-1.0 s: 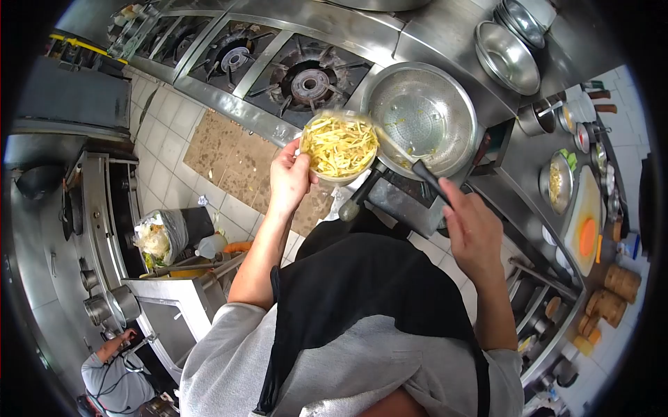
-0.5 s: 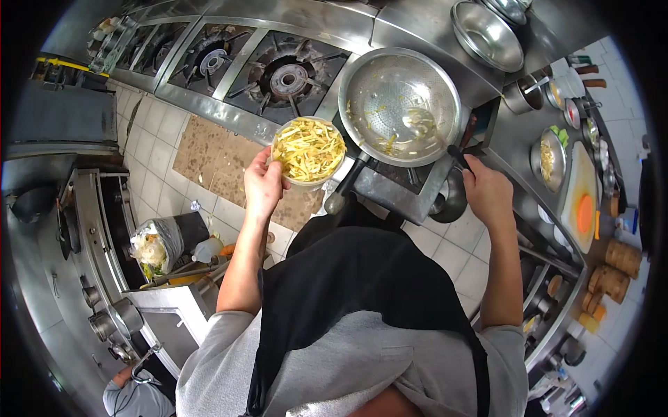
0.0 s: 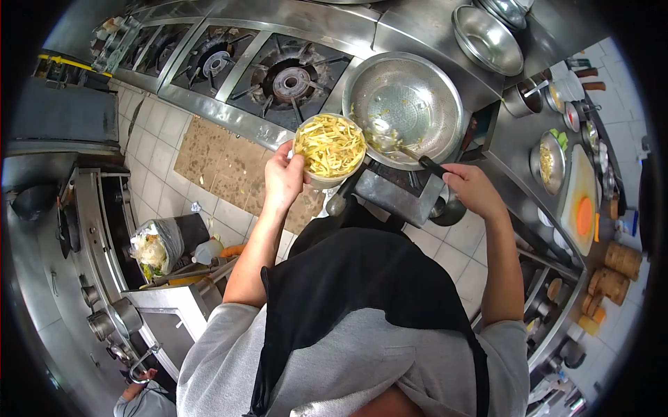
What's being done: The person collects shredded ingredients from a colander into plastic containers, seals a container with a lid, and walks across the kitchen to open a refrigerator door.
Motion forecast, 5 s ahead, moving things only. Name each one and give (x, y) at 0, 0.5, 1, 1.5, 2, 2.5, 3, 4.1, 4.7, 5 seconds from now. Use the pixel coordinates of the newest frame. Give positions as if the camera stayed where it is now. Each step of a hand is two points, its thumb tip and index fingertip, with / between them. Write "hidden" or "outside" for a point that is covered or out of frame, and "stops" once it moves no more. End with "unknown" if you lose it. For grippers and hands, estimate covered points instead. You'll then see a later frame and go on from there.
clear plastic container of shredded food: (329, 149) (330, 149) (316, 154) (400, 181) (518, 271) (579, 216) (581, 203) (585, 200) (577, 198) (577, 198)
metal serving spoon with black handle: (416, 156) (385, 149) (427, 140) (416, 137) stops
left hand: (299, 156)/(300, 143) (297, 155)/(299, 142) (279, 164)/(283, 149) (367, 170)/(374, 146) (522, 268)/(524, 259) (581, 211)/(579, 207) (586, 202)/(580, 190) (586, 199)/(583, 183) (541, 170)/(540, 158) (558, 167)/(556, 161)
right hand: (447, 178)/(444, 169) (449, 193)/(440, 168) (451, 169)/(457, 154) (469, 195)/(463, 168) (538, 315)/(540, 303) (553, 336)/(557, 328) (589, 244)/(589, 242) (598, 209)/(593, 203) (593, 206)/(587, 202) (594, 209)/(586, 208)

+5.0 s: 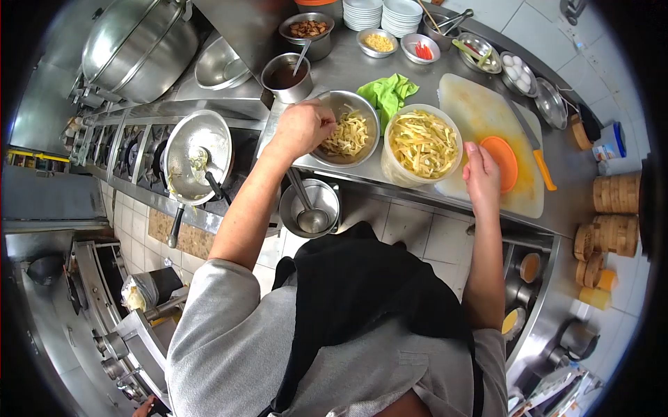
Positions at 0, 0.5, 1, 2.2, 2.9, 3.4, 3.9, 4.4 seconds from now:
clear plastic container of shredded food: (422, 145) (422, 145) (422, 145) (422, 146) (419, 178) (448, 283) (445, 354) (429, 391)
round orange lid: (497, 164) (496, 164) (492, 165) (423, 143) (406, 173) (434, 278) (444, 365) (421, 386)
steel bowl of shredded food: (342, 128) (342, 128) (342, 128) (342, 128) (342, 128) (342, 128) (342, 128) (452, 204)
left hand: (331, 127)/(329, 121) (330, 136)/(324, 127) (321, 139)/(318, 134) (398, 133)/(393, 130) (431, 140)/(434, 139) (485, 269)/(496, 267) (319, 169)/(326, 168) (426, 215)/(421, 219)
right hand: (469, 146)/(460, 152) (515, 162)/(527, 154) (516, 172)/(517, 176) (455, 132)/(455, 119) (446, 195)/(412, 186) (459, 264)/(450, 247) (460, 352)/(462, 338) (438, 396)/(444, 386)

